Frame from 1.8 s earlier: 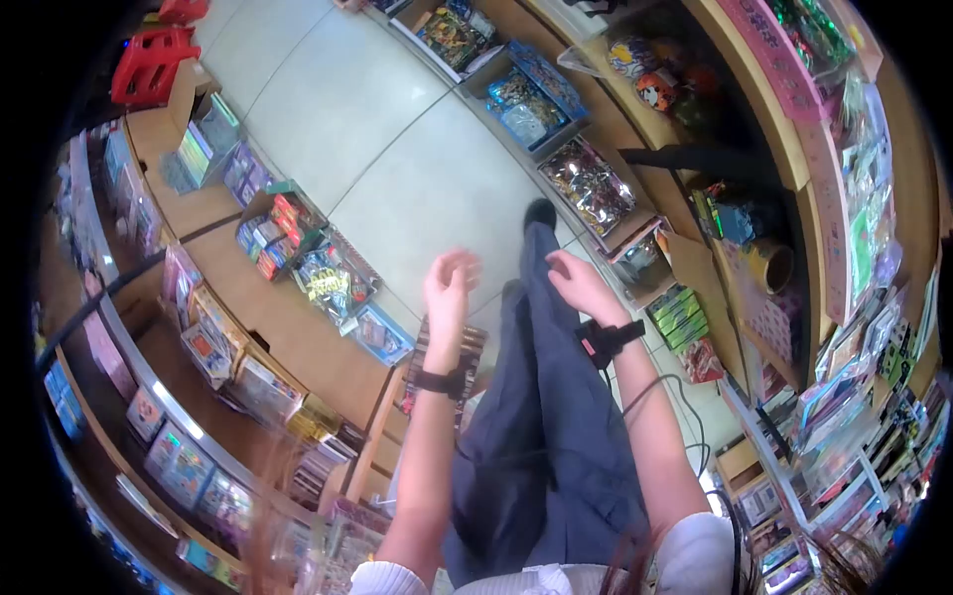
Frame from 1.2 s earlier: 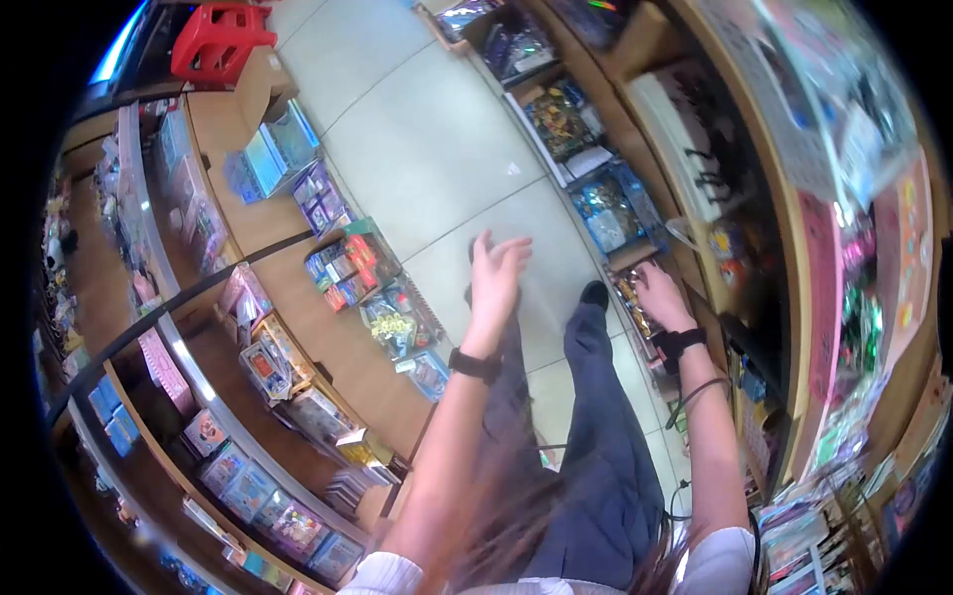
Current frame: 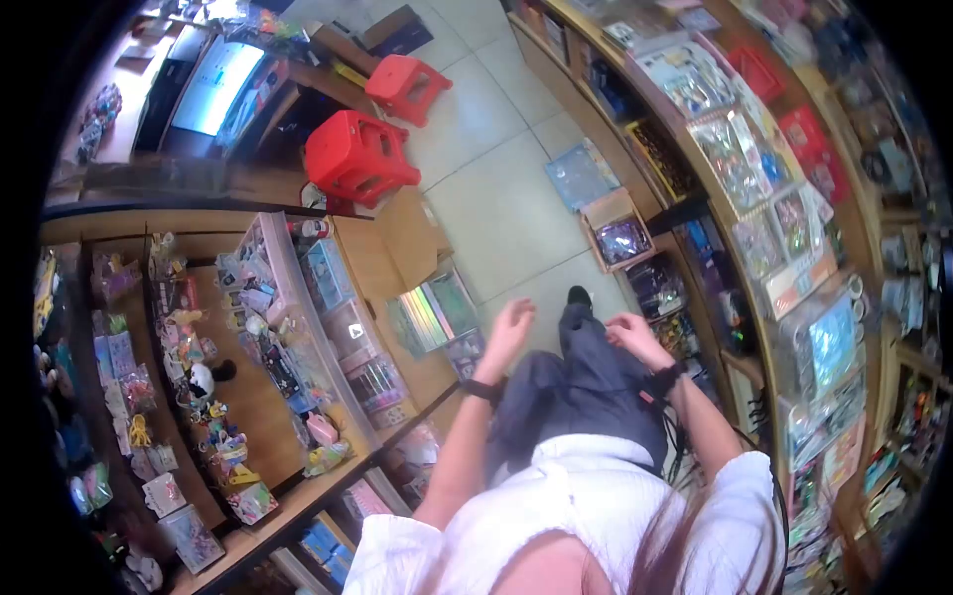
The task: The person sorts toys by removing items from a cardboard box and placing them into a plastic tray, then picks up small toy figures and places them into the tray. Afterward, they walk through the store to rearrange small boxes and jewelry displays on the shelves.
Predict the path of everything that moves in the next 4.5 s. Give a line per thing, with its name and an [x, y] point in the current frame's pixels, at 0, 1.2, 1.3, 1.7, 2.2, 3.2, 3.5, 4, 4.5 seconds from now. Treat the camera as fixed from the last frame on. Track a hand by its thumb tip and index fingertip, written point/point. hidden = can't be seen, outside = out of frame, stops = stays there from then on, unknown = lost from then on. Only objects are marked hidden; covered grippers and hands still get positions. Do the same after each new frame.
left hand: [513, 305]/[514, 293] [415, 84]/[422, 80] [430, 79]/[438, 78] [424, 73]/[441, 66] [406, 88]/[415, 84] [381, 50]/[382, 43] [390, 9]/[386, 4] [360, 0]/[360, 1] [338, 28]/[338, 28]
right hand: [599, 315]/[594, 313] [571, 258]/[586, 267] [570, 239]/[592, 247] [584, 197]/[606, 215] [612, 96]/[627, 133] outside outside outside outside

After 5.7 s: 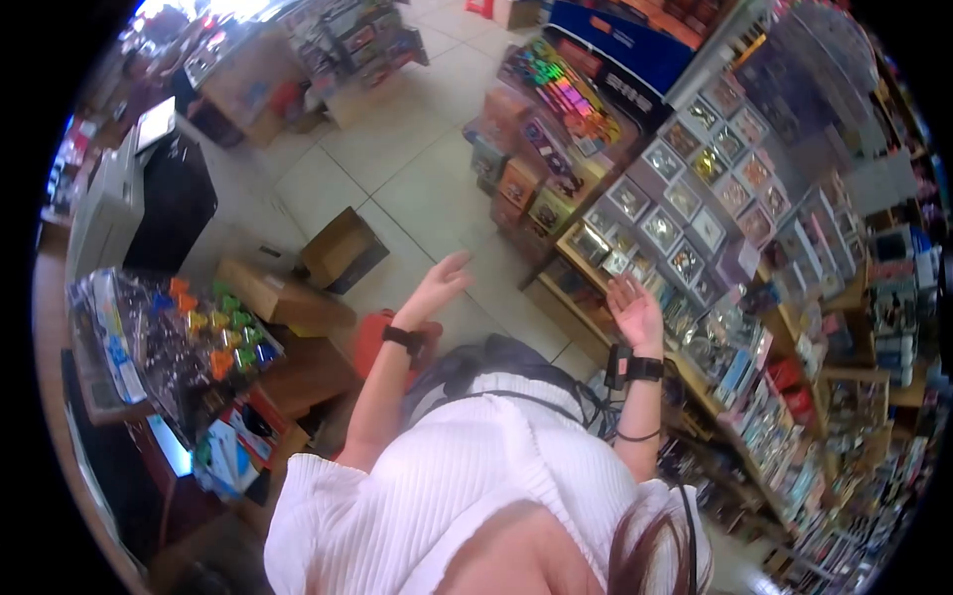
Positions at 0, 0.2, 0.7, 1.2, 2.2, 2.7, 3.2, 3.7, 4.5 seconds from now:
left hand: [469, 275]/[469, 250] [482, 229]/[498, 223] [392, 291]/[402, 273] [421, 272]/[429, 259] [647, 287]/[665, 265] [650, 301]/[677, 288] [650, 306]/[677, 295] [623, 281]/[651, 264] [640, 304]/[669, 287]
right hand: [639, 281]/[626, 268] [650, 287]/[638, 274] [593, 235]/[576, 229] [557, 154]/[559, 151] [675, 321]/[699, 301] [678, 331]/[691, 304] [672, 331]/[685, 302] [673, 329]/[682, 305] [678, 320]/[681, 310]

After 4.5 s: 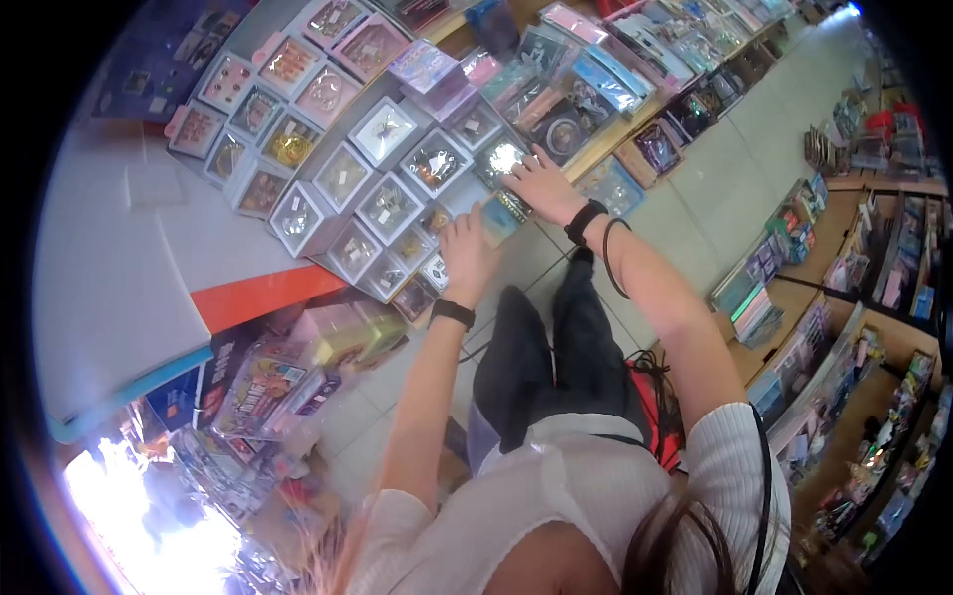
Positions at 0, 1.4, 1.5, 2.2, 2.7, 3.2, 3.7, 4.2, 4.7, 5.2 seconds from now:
left hand: [497, 243]/[475, 200] [641, 344]/[637, 328] [630, 354]/[626, 338] [581, 372]/[572, 354] [530, 396]/[547, 352] [534, 385]/[555, 341] [527, 398]/[567, 339] [536, 395]/[583, 339] [535, 375]/[556, 327] [528, 395]/[537, 346]
right hand: [524, 183]/[510, 176] [731, 259]/[732, 239] [726, 262]/[726, 243] [729, 284]/[731, 264] [781, 272]/[750, 258] [771, 277]/[740, 265] [785, 277]/[747, 262] [786, 279]/[751, 265] [779, 276]/[743, 262] [773, 278]/[735, 257]

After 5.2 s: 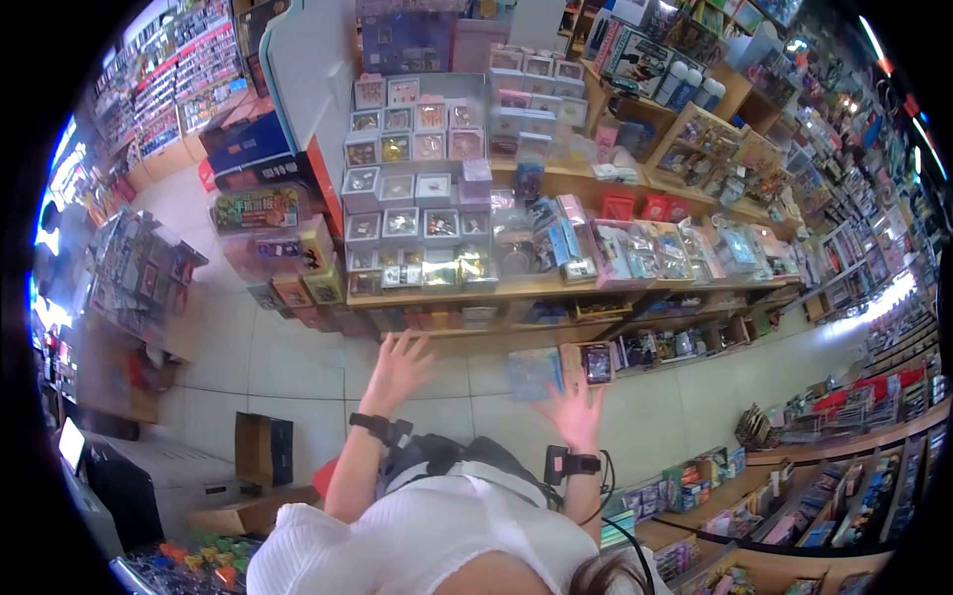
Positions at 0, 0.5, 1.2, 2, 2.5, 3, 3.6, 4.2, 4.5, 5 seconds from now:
left hand: [387, 331]/[412, 326] [388, 318]/[410, 314] [361, 323]/[391, 321] [360, 336]/[402, 331] [371, 336]/[417, 332] [369, 327]/[422, 319] unknown
right hand: [604, 384]/[579, 364] [608, 390]/[580, 369] [601, 386]/[560, 370] [604, 392]/[564, 375] [596, 391]/[563, 379] [646, 393]/[648, 374] unknown

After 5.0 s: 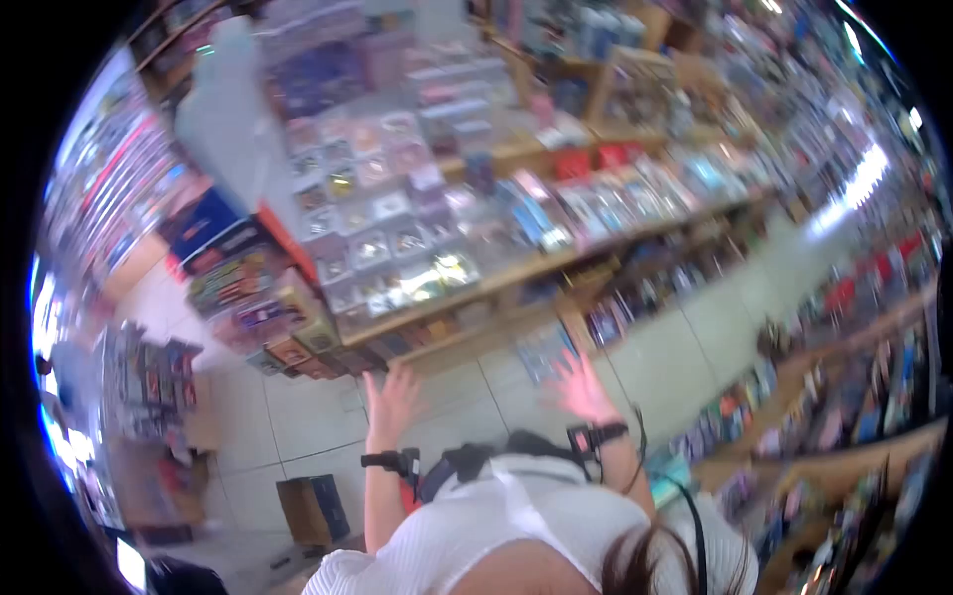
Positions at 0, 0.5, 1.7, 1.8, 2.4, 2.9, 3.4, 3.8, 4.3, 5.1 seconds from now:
right hand: [591, 368]/[568, 366] [560, 352]/[535, 355] [333, 320]/[316, 346] [306, 330]/[293, 358] [194, 366]/[195, 379] [191, 336]/[197, 340] [234, 290]/[240, 291] [219, 277]/[225, 277] [209, 226]/[216, 228] [242, 138]/[243, 142]

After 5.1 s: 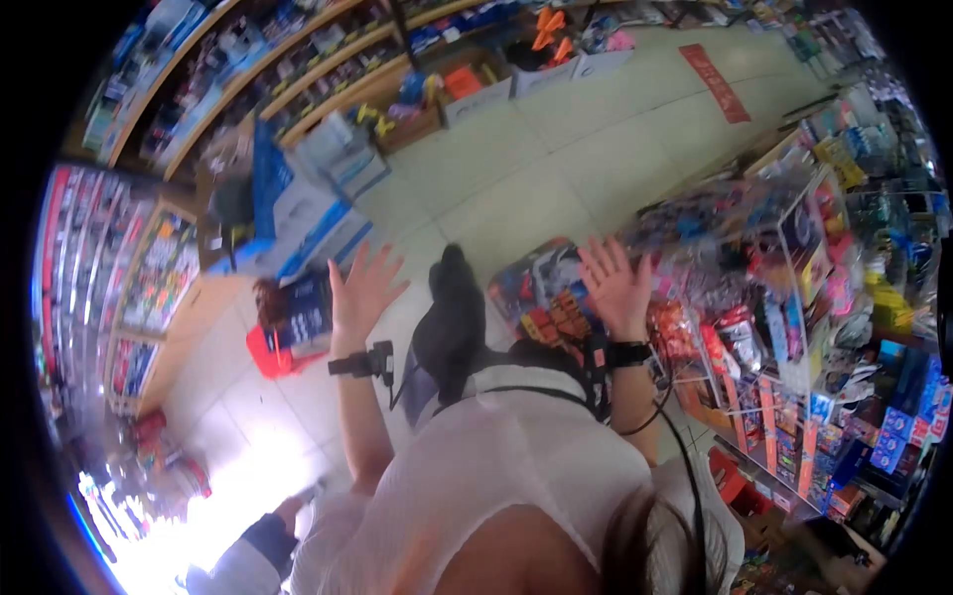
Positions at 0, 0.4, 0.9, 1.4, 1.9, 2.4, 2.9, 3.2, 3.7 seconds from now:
left hand: [329, 256]/[370, 237] [425, 19]/[461, 37] outside outside outside [672, 1]/[671, 21] [630, 53]/[620, 81] [598, 119]/[584, 151] [552, 312]/[535, 323]
right hand: [650, 251]/[608, 233] [652, 137]/[617, 127] [671, 28]/[649, 26] outside/[679, 6] [694, 15]/[692, 35] [608, 42]/[615, 72] [448, 82]/[477, 103] [395, 113]/[422, 128] [369, 248]/[393, 259]

